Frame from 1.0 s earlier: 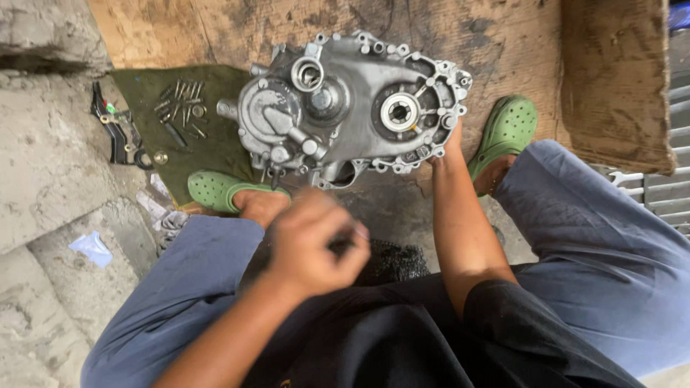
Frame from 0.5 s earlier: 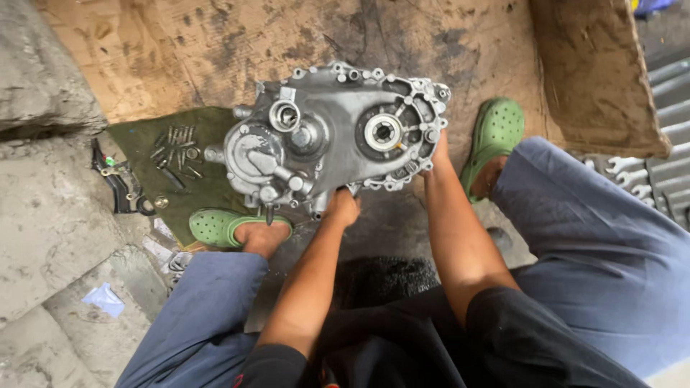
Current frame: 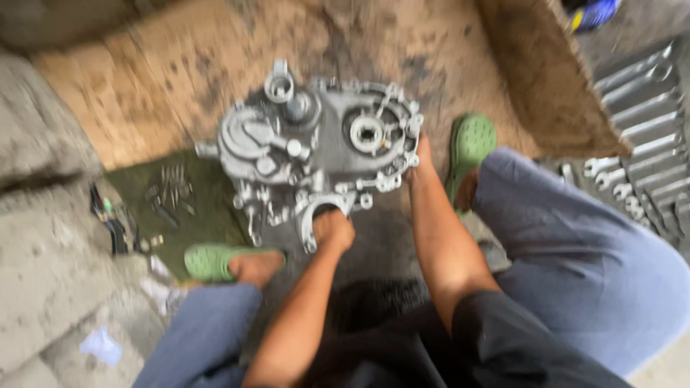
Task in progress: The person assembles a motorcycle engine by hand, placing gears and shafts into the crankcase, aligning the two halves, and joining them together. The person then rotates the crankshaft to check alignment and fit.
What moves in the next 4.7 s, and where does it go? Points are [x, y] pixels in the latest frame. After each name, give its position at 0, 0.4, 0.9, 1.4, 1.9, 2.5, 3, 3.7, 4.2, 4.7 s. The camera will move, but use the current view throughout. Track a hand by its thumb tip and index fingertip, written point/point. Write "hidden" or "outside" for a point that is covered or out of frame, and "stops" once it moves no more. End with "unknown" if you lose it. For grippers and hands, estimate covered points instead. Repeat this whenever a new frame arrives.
silver metal engine crankcase: [318, 149] [317, 152] [324, 167] [312, 179] [309, 170] [300, 166] [316, 176] [300, 196] [249, 250] [230, 256]
left hand: [352, 216]/[343, 221] [355, 208]/[343, 215] [355, 250]/[336, 230] [208, 183]/[208, 180] [247, 187]/[246, 187] [211, 173]/[220, 175] [198, 171]/[213, 178] [182, 187]/[193, 169] [251, 224]/[246, 218] [243, 232]/[242, 226]
right hand: [416, 110]/[390, 104] [429, 103]/[402, 98] [420, 115]/[391, 111] [398, 100]/[378, 101] [403, 96]/[387, 96] [373, 72]/[386, 73] [382, 100]/[407, 96] [374, 113]/[416, 95] [276, 144]/[276, 121] [231, 187]/[249, 133]

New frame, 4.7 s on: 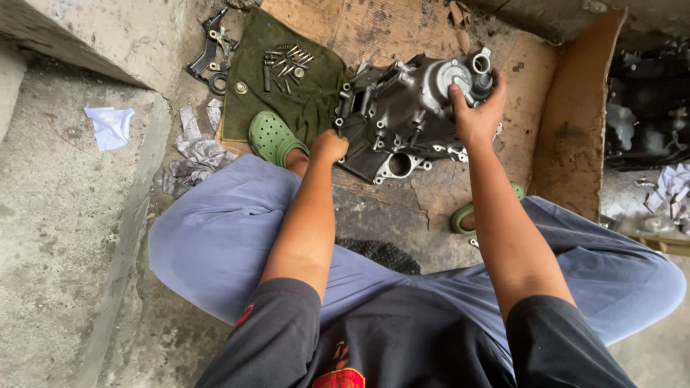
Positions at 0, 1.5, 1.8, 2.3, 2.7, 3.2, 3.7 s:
silver metal engine crankcase: [412, 113] [465, 106] [471, 105] [460, 110] [453, 102] [458, 95] [465, 98]
dark green cloth: [282, 78] [282, 78] [282, 78] [282, 78] [286, 82] [282, 91] [277, 92]
left hand: [349, 133]/[338, 133] [378, 89]/[390, 87] [385, 75]/[397, 72] [396, 78]/[393, 76] [353, 85]/[357, 74] [350, 93]/[357, 84] [347, 96]/[345, 78]
right hand: [449, 75]/[503, 51] [507, 102]/[499, 104] [508, 98]/[489, 100] [511, 103]/[489, 105] [502, 85]/[503, 69] [471, 88]/[481, 73] [471, 106]/[482, 93]

